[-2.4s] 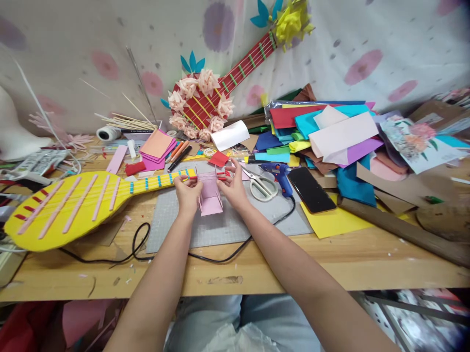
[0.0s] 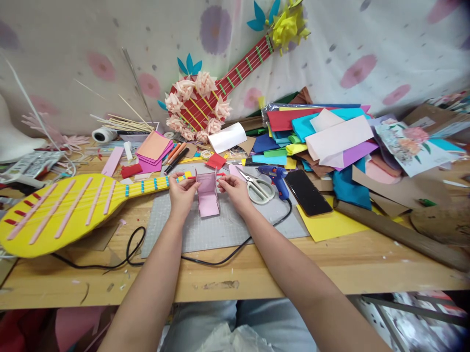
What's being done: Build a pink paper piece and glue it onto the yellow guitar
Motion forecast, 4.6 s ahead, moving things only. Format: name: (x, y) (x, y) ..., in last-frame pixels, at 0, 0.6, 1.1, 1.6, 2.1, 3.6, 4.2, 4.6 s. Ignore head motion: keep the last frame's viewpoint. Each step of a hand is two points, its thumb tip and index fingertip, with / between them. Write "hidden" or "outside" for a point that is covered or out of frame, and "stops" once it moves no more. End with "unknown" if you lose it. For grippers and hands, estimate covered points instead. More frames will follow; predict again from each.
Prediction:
left hand: (201, 183)/(183, 176) (201, 182)/(183, 176) (201, 183)/(184, 176) (201, 182)/(184, 174) (203, 182)/(186, 174) (206, 185)/(192, 175) (209, 186)/(194, 174) (210, 184)/(193, 174)
right hand: (218, 180)/(220, 181) (216, 180)/(218, 181) (219, 178)/(221, 182) (220, 177)/(221, 181) (212, 183)/(219, 174) (218, 180)/(219, 177) (212, 183)/(224, 168) (211, 184)/(223, 167)

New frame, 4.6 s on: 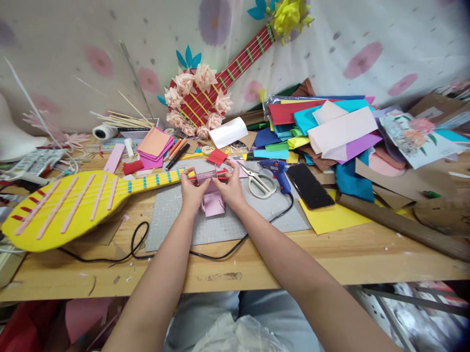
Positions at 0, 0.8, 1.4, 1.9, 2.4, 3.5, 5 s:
left hand: (211, 179)/(194, 169) (211, 179)/(192, 169) (209, 180)/(193, 167) (206, 179)/(191, 170) (205, 179)/(192, 171) (200, 177)/(185, 172) (198, 178)/(183, 171)
right hand: (212, 178)/(225, 162) (213, 180)/(223, 166) (218, 177)/(229, 164) (217, 178)/(228, 165) (217, 178)/(228, 165) (229, 170)/(228, 170) (210, 176)/(207, 153)

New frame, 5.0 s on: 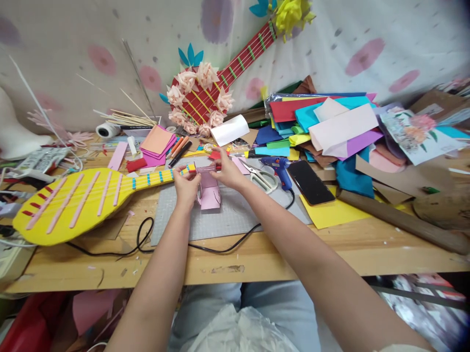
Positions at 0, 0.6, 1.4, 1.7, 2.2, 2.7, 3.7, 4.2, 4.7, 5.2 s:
pink folded paper piece: (209, 190) (210, 190) (205, 192) (205, 192) (205, 192) (205, 192) (206, 164) (210, 168) (218, 172) (213, 169)
left hand: (200, 174)/(186, 168) (203, 175)/(188, 167) (175, 153)/(175, 154) (178, 148)/(178, 153) (208, 153)/(205, 146) (208, 170)/(214, 164) (197, 171)/(185, 171) (204, 178)/(192, 177) (211, 179)/(199, 175) (213, 180)/(201, 176)
right hand: (212, 173)/(209, 150) (213, 175)/(212, 150) (232, 169)/(232, 167) (237, 174)/(232, 175) (240, 174)/(236, 178) (235, 179)/(232, 178) (236, 158)/(239, 159) (219, 182)/(219, 184) (215, 183)/(219, 183) (215, 182)/(220, 182)

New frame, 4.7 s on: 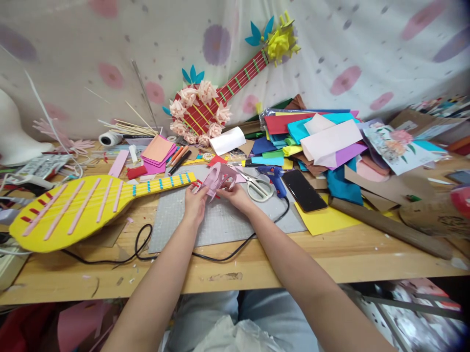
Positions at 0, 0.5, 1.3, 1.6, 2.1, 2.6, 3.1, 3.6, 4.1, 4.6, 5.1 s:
pink folded paper piece: (217, 179) (212, 176) (207, 175) (208, 174) (210, 174) (219, 180) (210, 175) (210, 175) (210, 175) (216, 177) (217, 177)
left hand: (210, 186)/(198, 182) (212, 187)/(200, 183) (209, 186)/(199, 182) (209, 185)/(199, 183) (211, 187)/(204, 183) (210, 187)/(191, 182) (208, 186)/(196, 181) (209, 186)/(197, 181) (208, 187)/(195, 182) (206, 187)/(195, 178) (207, 191)/(206, 190)

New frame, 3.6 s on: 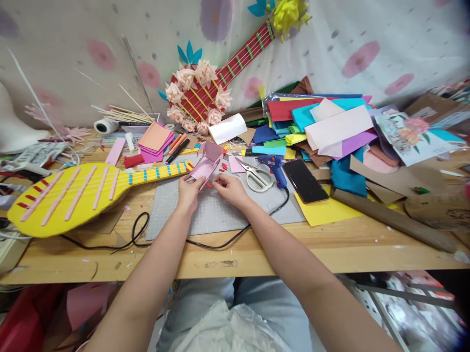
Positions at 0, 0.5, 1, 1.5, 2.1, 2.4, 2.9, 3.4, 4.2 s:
left hand: (206, 176)/(194, 171) (205, 177)/(192, 172) (203, 177)/(193, 168) (204, 181)/(203, 180) (209, 183)/(206, 180) (209, 182)/(206, 180) stops

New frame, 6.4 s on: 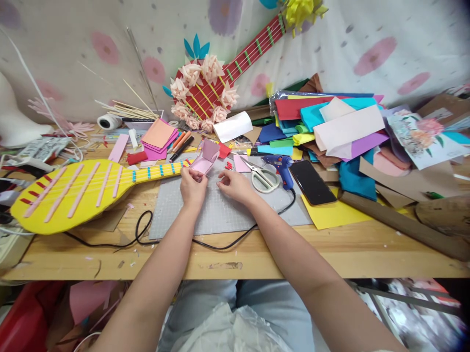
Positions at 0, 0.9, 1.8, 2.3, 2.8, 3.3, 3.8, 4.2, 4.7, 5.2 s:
pink folded paper piece: (205, 157) (213, 157) (214, 165) (221, 168) (216, 167) (207, 163) (204, 162) stops
white-handled scissors: (260, 176) (260, 176) (260, 176) (260, 176) (260, 176) (260, 176) (260, 176) (260, 176) (256, 173) (239, 177)
small red paper strip: hidden hidden hidden hidden hidden (226, 183) (233, 179) (216, 181) (214, 179) (217, 183)
left hand: (203, 177)/(195, 173) (211, 178)/(205, 175) (211, 177)/(200, 174) (214, 176)/(200, 173) (211, 173)/(199, 172) (198, 171)/(187, 172) (198, 173)/(182, 165) (212, 173)/(213, 173) (216, 181)/(218, 183) (219, 181)/(220, 184)
right hand: (218, 184)/(217, 178) (216, 177)/(216, 185) (222, 178)/(220, 183) (219, 174)/(220, 174) (219, 179)/(219, 174) (223, 181)/(225, 183) (232, 180)/(231, 177) (214, 182)/(222, 181) (262, 178)/(258, 173) (236, 182)/(242, 171)

